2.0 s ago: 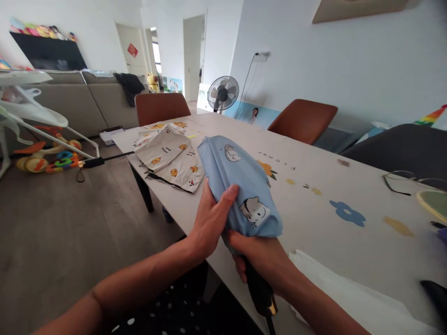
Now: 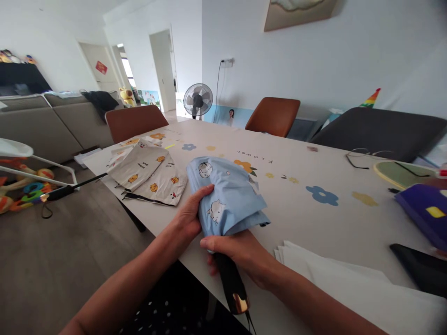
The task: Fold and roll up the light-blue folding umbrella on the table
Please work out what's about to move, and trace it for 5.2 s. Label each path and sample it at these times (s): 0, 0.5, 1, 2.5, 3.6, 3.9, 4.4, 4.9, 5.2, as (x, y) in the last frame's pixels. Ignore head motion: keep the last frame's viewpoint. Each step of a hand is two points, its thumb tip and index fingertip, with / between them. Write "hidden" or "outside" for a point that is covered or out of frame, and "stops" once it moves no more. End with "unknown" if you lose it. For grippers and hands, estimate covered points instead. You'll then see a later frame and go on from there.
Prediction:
light-blue folding umbrella: (221, 205) (227, 203) (253, 193) (242, 189) (248, 183) (254, 188) (247, 187) (235, 182) (235, 186)
left hand: (215, 187)/(220, 187) (221, 184)/(232, 191) (234, 153)/(232, 143) (227, 204)/(236, 201) (227, 159)/(215, 147) (241, 159)/(241, 159) (227, 156)/(229, 156) (219, 156)/(220, 155) (219, 157)/(220, 157)
right hand: (203, 239)/(207, 245) (209, 235)/(203, 245) (236, 212)/(240, 217) (240, 196)/(237, 206) (246, 213)/(258, 222) (252, 220)/(265, 228) (248, 224)/(256, 230) (234, 212)/(232, 190) (232, 214)/(225, 200)

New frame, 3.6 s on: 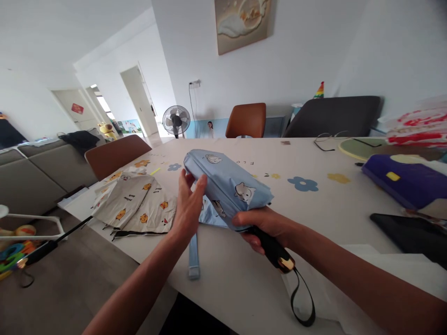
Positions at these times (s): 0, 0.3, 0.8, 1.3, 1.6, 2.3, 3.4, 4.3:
light-blue folding umbrella: (228, 194) (234, 197) (228, 197) (217, 195) (217, 199) (220, 209) (226, 215) (211, 221)
left hand: (204, 176)/(192, 166) (215, 173)/(217, 172) (204, 173)/(207, 171) (197, 174)/(199, 172) (198, 175)/(199, 174) (183, 169)/(184, 169) (243, 190)/(250, 188) (161, 248)/(169, 251)
right hand: (232, 223)/(245, 229) (240, 229)/(252, 234) (235, 234)/(244, 239) (220, 226)/(215, 203) (217, 229)/(211, 216) (221, 244)/(225, 242) (216, 238)/(221, 238) (218, 215)/(224, 231)

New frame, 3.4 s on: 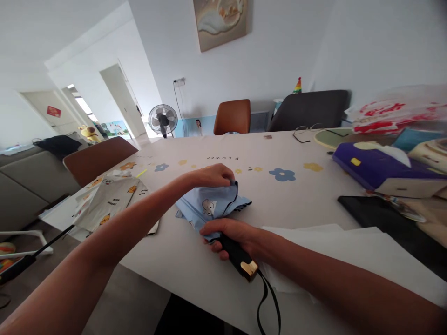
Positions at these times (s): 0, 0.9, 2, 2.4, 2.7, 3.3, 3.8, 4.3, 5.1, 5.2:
light-blue folding umbrella: (210, 209) (196, 216) (184, 214) (187, 224) (180, 227) (175, 226) (170, 230) (168, 230) (191, 226) (186, 229)
left hand: (225, 184)/(231, 182) (147, 248)/(154, 249) (173, 213)/(145, 190) (130, 200)/(140, 189) (150, 195)/(165, 188) (144, 200)/(153, 192) (141, 203)/(155, 195) (137, 203)/(152, 195) (167, 195)/(176, 195) (164, 196)/(173, 194)
right hand: (200, 232)/(205, 232) (202, 210)/(208, 225) unknown

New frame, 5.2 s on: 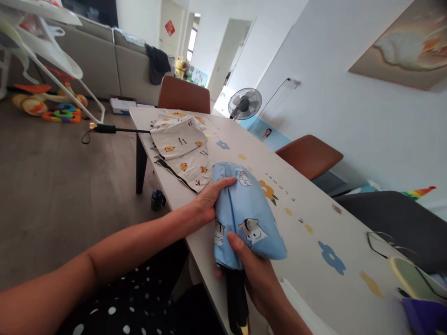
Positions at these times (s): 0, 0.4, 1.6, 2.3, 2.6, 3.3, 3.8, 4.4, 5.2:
light-blue folding umbrella: (239, 221) (236, 223) (247, 213) (253, 207) (257, 208) (248, 212) (244, 220) (263, 221) (259, 215)
left hand: (239, 179)/(241, 182) (237, 180)/(241, 184) (257, 183)/(256, 184) (262, 155)/(260, 156) (262, 158)/(263, 155) (251, 206)/(270, 214) (247, 230)/(258, 231) (266, 223)/(279, 224) (260, 216)/(260, 218)
right hand: (226, 231)/(224, 241) (221, 241)/(214, 238) (248, 232)/(242, 242) (254, 233)/(246, 238) (252, 232)/(246, 238) (274, 219)/(250, 239) (264, 217)/(249, 237) (273, 239)/(282, 259) (261, 243)/(264, 243)

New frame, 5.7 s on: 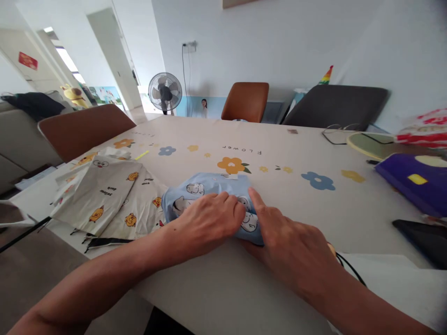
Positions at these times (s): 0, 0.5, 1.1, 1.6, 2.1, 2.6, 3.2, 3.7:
light-blue folding umbrella: (223, 207) (229, 204) (228, 205) (248, 195) (246, 192) (254, 178) (248, 181) (250, 187)
left hand: (229, 211)/(230, 217) (228, 206)/(236, 209) (225, 208)/(230, 214) (210, 201)/(210, 182) (209, 163)/(203, 163) (263, 216)/(244, 198) (234, 199)/(236, 205) (235, 205)/(235, 210)
right hand: (247, 234)/(249, 191) (261, 222)/(261, 216) (264, 228)/(263, 225) (287, 215)/(293, 217) (280, 215)/(284, 212) (273, 207)/(286, 214) (262, 204)/(280, 214) (271, 182)/(284, 219)

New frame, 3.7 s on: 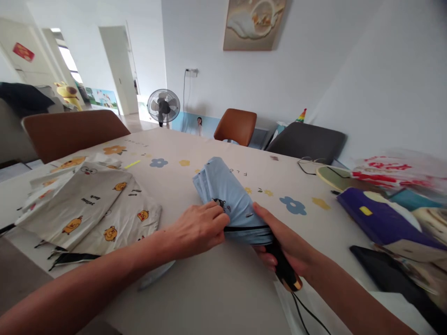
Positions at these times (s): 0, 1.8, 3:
light-blue folding umbrella: (233, 207) (223, 229) (219, 233)
left hand: (219, 223)/(219, 229) (219, 205)/(219, 200) (218, 208)/(224, 204)

